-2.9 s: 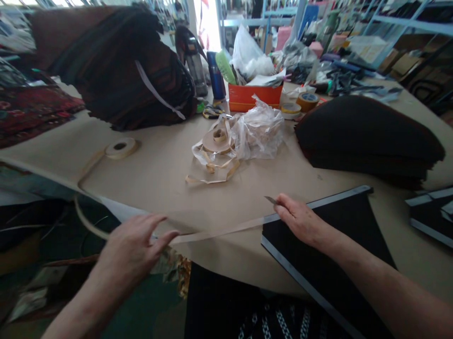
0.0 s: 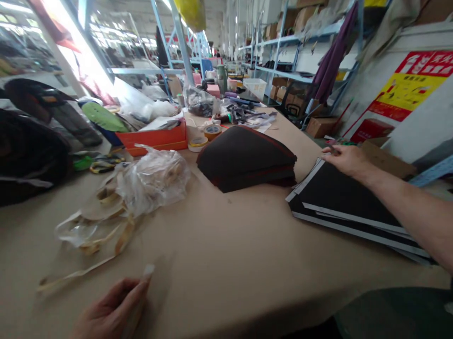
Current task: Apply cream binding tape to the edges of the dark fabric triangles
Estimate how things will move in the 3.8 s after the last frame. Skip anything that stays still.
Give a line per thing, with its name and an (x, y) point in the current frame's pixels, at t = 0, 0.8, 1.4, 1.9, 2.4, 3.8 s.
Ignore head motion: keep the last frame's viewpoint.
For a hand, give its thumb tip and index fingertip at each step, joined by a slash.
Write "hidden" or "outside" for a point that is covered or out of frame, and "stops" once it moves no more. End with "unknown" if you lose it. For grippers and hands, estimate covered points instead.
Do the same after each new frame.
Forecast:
cream binding tape: (147, 275) (146, 278) (175, 306) (227, 302) (240, 284) (242, 281)
yellow-handled knife: (331, 148) (292, 217) (253, 287) (245, 270) (305, 229) (293, 239)
dark fabric triangle: (347, 196) (323, 209) stops
dark fabric triangle: (244, 151) (236, 146) (230, 239) (222, 242) stops
left hand: (153, 283)/(148, 291) (149, 286)/(145, 297) (176, 311)/(173, 330) (228, 307)/(216, 335) (220, 303)/(203, 329) (218, 295)/(207, 316)
right hand: (321, 154)/(321, 157) (254, 153)/(253, 154) (259, 272)/(248, 271) (233, 300)/(239, 301) (299, 244)/(304, 247) (284, 249)/(289, 253)

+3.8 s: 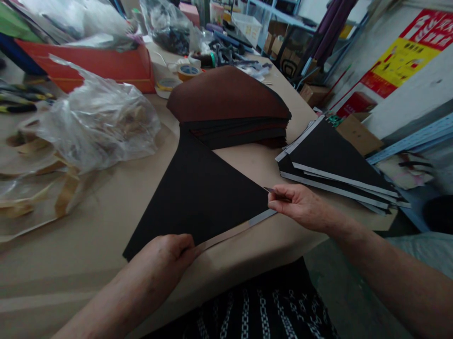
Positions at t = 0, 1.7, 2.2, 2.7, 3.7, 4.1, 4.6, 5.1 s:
cream binding tape: (223, 236) hidden outside outside outside outside outside outside
yellow-handled knife: (279, 196) hidden (224, 222) (138, 265) (159, 305) (167, 307) (246, 181) (265, 201)
dark fabric triangle: (198, 198) (198, 198) (198, 198) (198, 198) (198, 198) (198, 198) (198, 198) (210, 217)

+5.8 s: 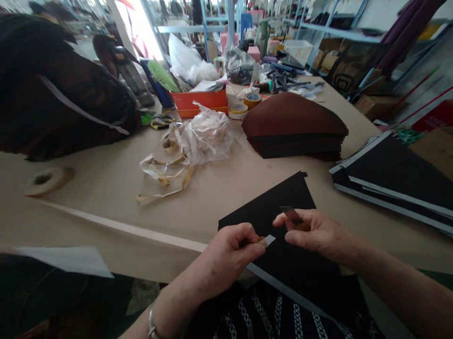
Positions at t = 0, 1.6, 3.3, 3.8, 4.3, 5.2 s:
cream binding tape: hidden (249, 203) (160, 274) (144, 276) (149, 275) (95, 306)
yellow-handled knife: (292, 217) (301, 163) (299, 166) (221, 214) (217, 209) (229, 245)
right hand: (287, 236)/(279, 228) (302, 171)/(302, 175) (296, 175)/(300, 173) (225, 220)/(227, 223) (221, 215)/(223, 218) (226, 235)/(217, 230)

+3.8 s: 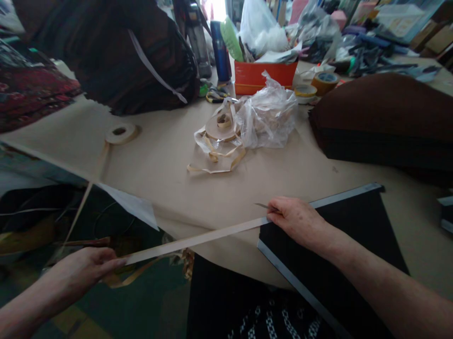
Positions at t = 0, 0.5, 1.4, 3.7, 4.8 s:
cream binding tape: (188, 243) (193, 245) (151, 257) (255, 203) (262, 199)
yellow-handled knife: (267, 207) (267, 202) (273, 245) hidden hidden
dark fabric triangle with brown back: (386, 106) (386, 106) (386, 106) (396, 101) (407, 206)
right hand: (270, 215)/(272, 219) (271, 209)/(272, 214) (271, 233)/(260, 223) (396, 133)/(391, 118) (392, 96)/(386, 111)

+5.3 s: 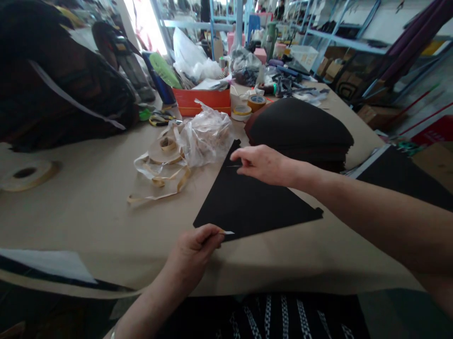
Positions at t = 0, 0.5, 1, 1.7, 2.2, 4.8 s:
cream binding tape: (225, 233) (258, 239) (271, 223) (267, 224) (268, 225) (120, 266)
yellow-handled knife: (237, 166) (275, 219) (301, 198) (324, 203) (328, 199) (209, 254)
left hand: (225, 236)/(226, 243) (257, 243)/(248, 260) (253, 234)/(242, 248) (237, 229)/(229, 242) (238, 229)/(229, 242) (38, 257)/(34, 259)
right hand: (240, 174)/(233, 167) (266, 237)/(271, 239) (299, 213)/(302, 214) (323, 211)/(324, 216) (323, 206)/(325, 209) (220, 252)/(206, 246)

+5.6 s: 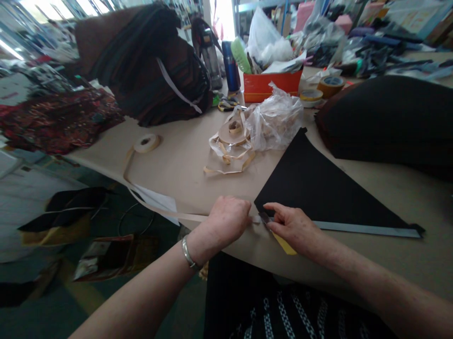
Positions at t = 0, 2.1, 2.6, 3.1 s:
cream binding tape: (191, 218) (245, 223) (234, 203) (242, 207)
yellow-handled knife: (277, 235) hidden (452, 332) (356, 216)
dark fabric triangle with brown back: (319, 186) (319, 186) (363, 251) (375, 256)
left hand: (251, 218)/(244, 218) (317, 246)/(297, 245) (314, 226)/(301, 236) (330, 227)/(316, 238)

